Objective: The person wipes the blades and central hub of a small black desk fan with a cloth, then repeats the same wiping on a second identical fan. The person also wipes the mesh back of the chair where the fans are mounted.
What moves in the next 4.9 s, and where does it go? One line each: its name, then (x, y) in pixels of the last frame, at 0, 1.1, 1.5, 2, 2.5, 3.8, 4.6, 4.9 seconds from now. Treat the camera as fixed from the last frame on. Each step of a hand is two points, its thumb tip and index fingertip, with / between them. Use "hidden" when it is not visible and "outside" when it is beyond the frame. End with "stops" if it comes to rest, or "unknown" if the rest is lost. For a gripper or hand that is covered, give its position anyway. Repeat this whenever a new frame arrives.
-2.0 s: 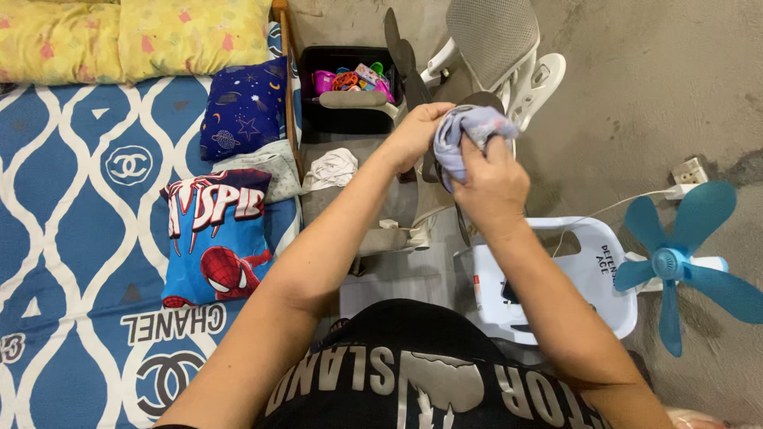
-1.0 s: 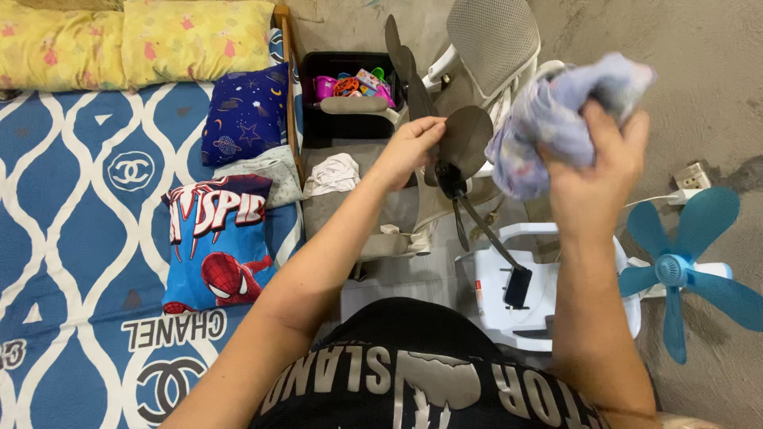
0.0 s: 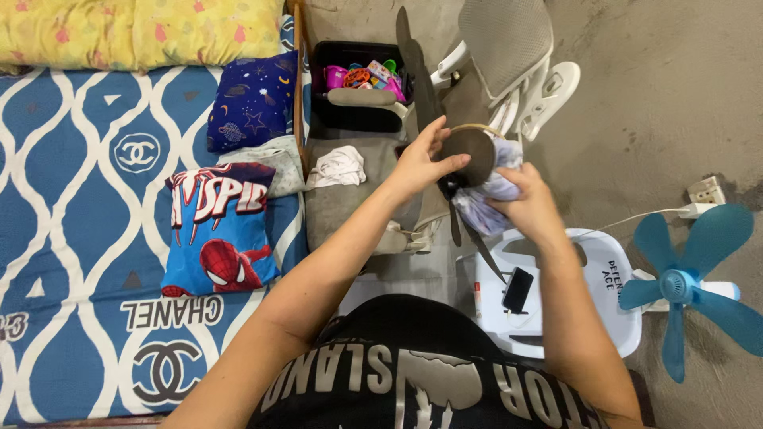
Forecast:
lavender patterned cloth: (494, 188) (493, 221) (496, 215) (490, 211) (491, 205) (589, 138) (624, 139) (746, 106)
small black desk fan: (453, 176) (457, 182) (481, 183) (516, 184) (518, 178) (610, 131) (637, 153) (664, 160)
left hand: (464, 161)/(442, 119) (444, 173)/(440, 182) (472, 180)/(476, 193) (506, 181)/(512, 201) (510, 180)/(513, 200) (603, 133)/(587, 153) (612, 118)/(615, 134) (624, 119)/(629, 133)
right hand: (487, 206)/(493, 171) (487, 243)/(495, 211) (484, 249)/(491, 215) (466, 223)/(489, 203) (465, 226)/(487, 196) (555, 160)/(588, 132) (605, 133)/(654, 131) (712, 98)/outside

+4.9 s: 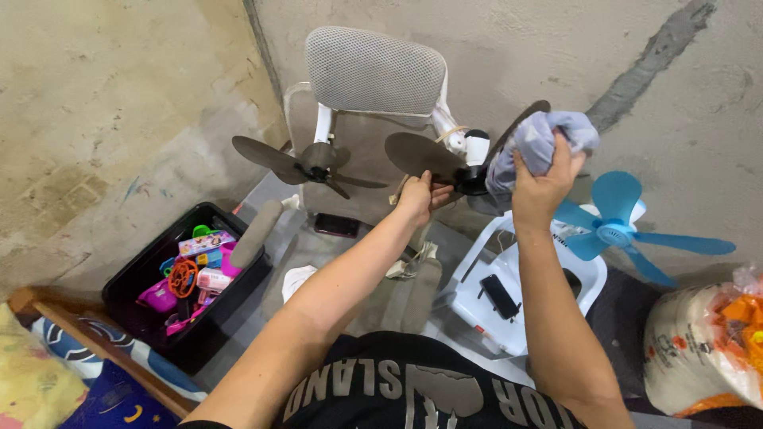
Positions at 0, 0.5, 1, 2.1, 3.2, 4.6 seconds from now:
lavender patterned cloth: (536, 149) (510, 142) (495, 154) (484, 141) (466, 169) (476, 125)
small black desk fan: (473, 176) (464, 158) (450, 153) (468, 123) (447, 132) (439, 114)
left hand: (427, 172)/(435, 175) (429, 153)/(439, 161) (427, 146)/(436, 156) (444, 149)/(440, 145) (440, 110)/(435, 126) (455, 91)/(469, 93)
right hand: (511, 153)/(548, 133) (485, 152)/(517, 127) (478, 166)/(500, 148) (479, 169)/(482, 139) (457, 186)/(465, 159) (463, 148)/(469, 117)

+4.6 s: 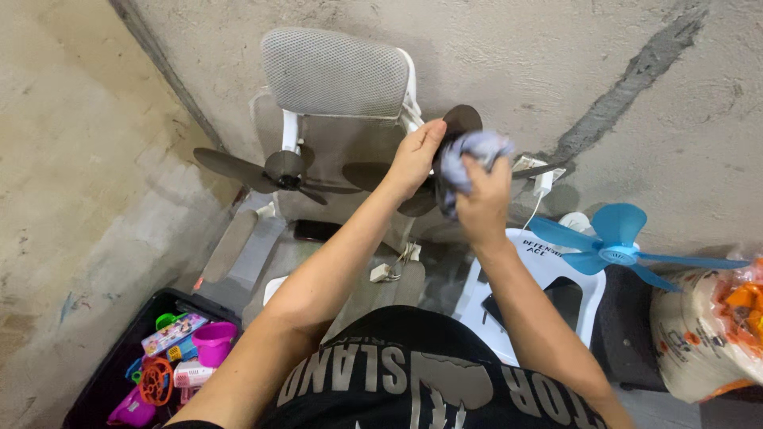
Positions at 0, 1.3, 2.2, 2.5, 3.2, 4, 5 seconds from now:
lavender patterned cloth: (472, 160) (490, 148) (522, 166) (533, 201) (547, 154) (438, 137) (540, 150)
small black desk fan: (439, 173) (448, 175) (462, 184) (462, 184) (441, 162) (432, 177) (456, 179)
left hand: (440, 124)/(455, 121) (432, 134)/(386, 90) (510, 154)/(497, 129) (535, 188)/(529, 168) (479, 142)/(485, 124) (420, 137)/(427, 114) (526, 177)/(509, 135)
right hand: (463, 185)/(463, 153) (474, 141)/(460, 129) (567, 151)/(585, 138) (563, 204)/(533, 184) (530, 164)/(580, 140) (449, 162)/(444, 130) (542, 158)/(541, 134)

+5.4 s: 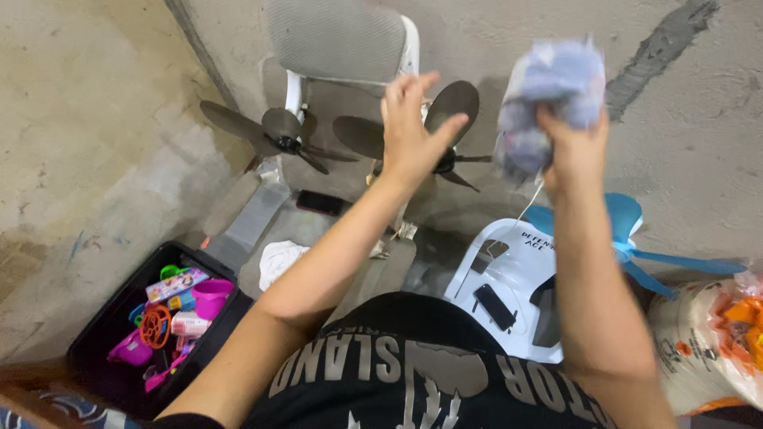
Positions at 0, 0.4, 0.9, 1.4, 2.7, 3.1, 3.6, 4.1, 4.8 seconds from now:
lavender patterned cloth: (548, 101) (480, 101) (487, 122) (599, 79) (473, 108) (469, 155) (532, 87) (470, 114) (591, 63)
left hand: (460, 122)/(432, 81) (443, 116)/(430, 111) (423, 115)/(405, 112) (389, 117)/(374, 70) (443, 103)/(455, 106) (459, 114)/(463, 104) (449, 117)/(444, 107) (426, 122)/(414, 114) (365, 143)/(355, 131)
right hand: (539, 108)/(572, 77) (479, 104)/(452, 94) (472, 117)/(454, 103) (583, 98)/(607, 52) (469, 136)/(476, 106) (464, 177)/(473, 154) (523, 109)/(540, 81) (475, 139)/(458, 104) (571, 84)/(602, 36)

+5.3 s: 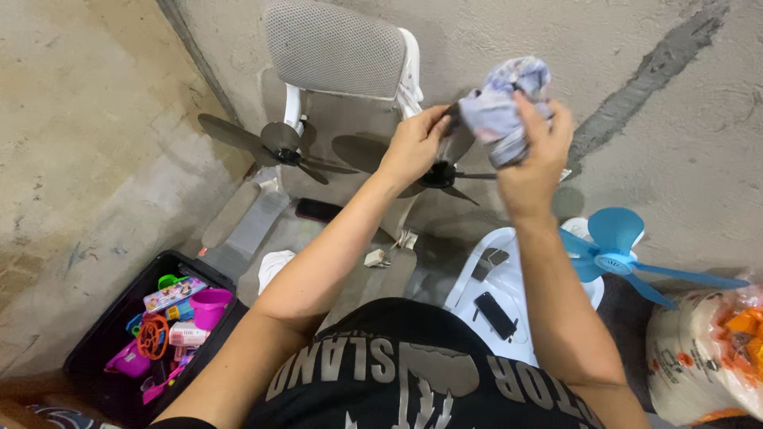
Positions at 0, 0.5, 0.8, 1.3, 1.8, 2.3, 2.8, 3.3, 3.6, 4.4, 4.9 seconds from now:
lavender patterned cloth: (505, 107) (448, 148) (444, 140) (485, 67) (475, 122) (523, 126) (534, 138) (497, 157) (465, 119) (416, 152) (419, 164)
small black desk fan: (440, 172) (418, 170) (414, 170) (442, 165) (442, 165) (445, 169) (435, 153) (443, 167) (435, 168) (405, 125) (408, 133)
left hand: (451, 118)/(456, 107) (430, 106)/(441, 105) (424, 108)/(431, 103) (417, 114)/(420, 94) (417, 114)/(412, 107) (416, 119)/(407, 100) (486, 170)/(490, 153) (429, 142)/(424, 137) (417, 138)/(413, 128) (391, 129)/(392, 123) (393, 127)/(392, 125)
right hand: (497, 137)/(513, 98) (454, 171)/(448, 146) (451, 166)/(440, 142) (478, 95)/(487, 48) (467, 137)/(444, 115) (536, 142)/(517, 109) (540, 154)/(526, 124) (467, 153)/(456, 136) (470, 142)/(456, 121) (426, 179)/(421, 148) (427, 190)/(424, 161)

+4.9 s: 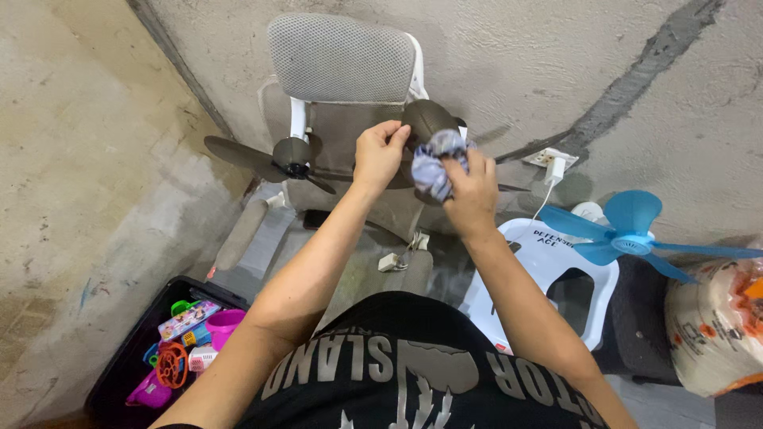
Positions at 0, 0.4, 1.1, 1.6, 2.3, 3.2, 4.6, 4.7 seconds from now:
lavender patterned cloth: (438, 163) (535, 157) (490, 127) (479, 137) (505, 115) (553, 106) (483, 120) (477, 143)
small black desk fan: (423, 133) (454, 165) (457, 161) (451, 161) (468, 153) (465, 158) (464, 169) (447, 173)
left hand: (408, 129)/(406, 128) (382, 134)/(383, 132) (464, 96)/(469, 89) (463, 91)/(464, 90) (451, 115)/(448, 103) (423, 131)/(397, 98) (449, 117)/(447, 109) (452, 116)/(448, 113)
right hand: (448, 188)/(443, 160) (513, 183)/(543, 157) (478, 145)/(490, 124) (484, 157)/(482, 134) (499, 126)/(477, 101) (555, 121)/(531, 95) (497, 152)/(494, 116) (484, 170)/(477, 142)

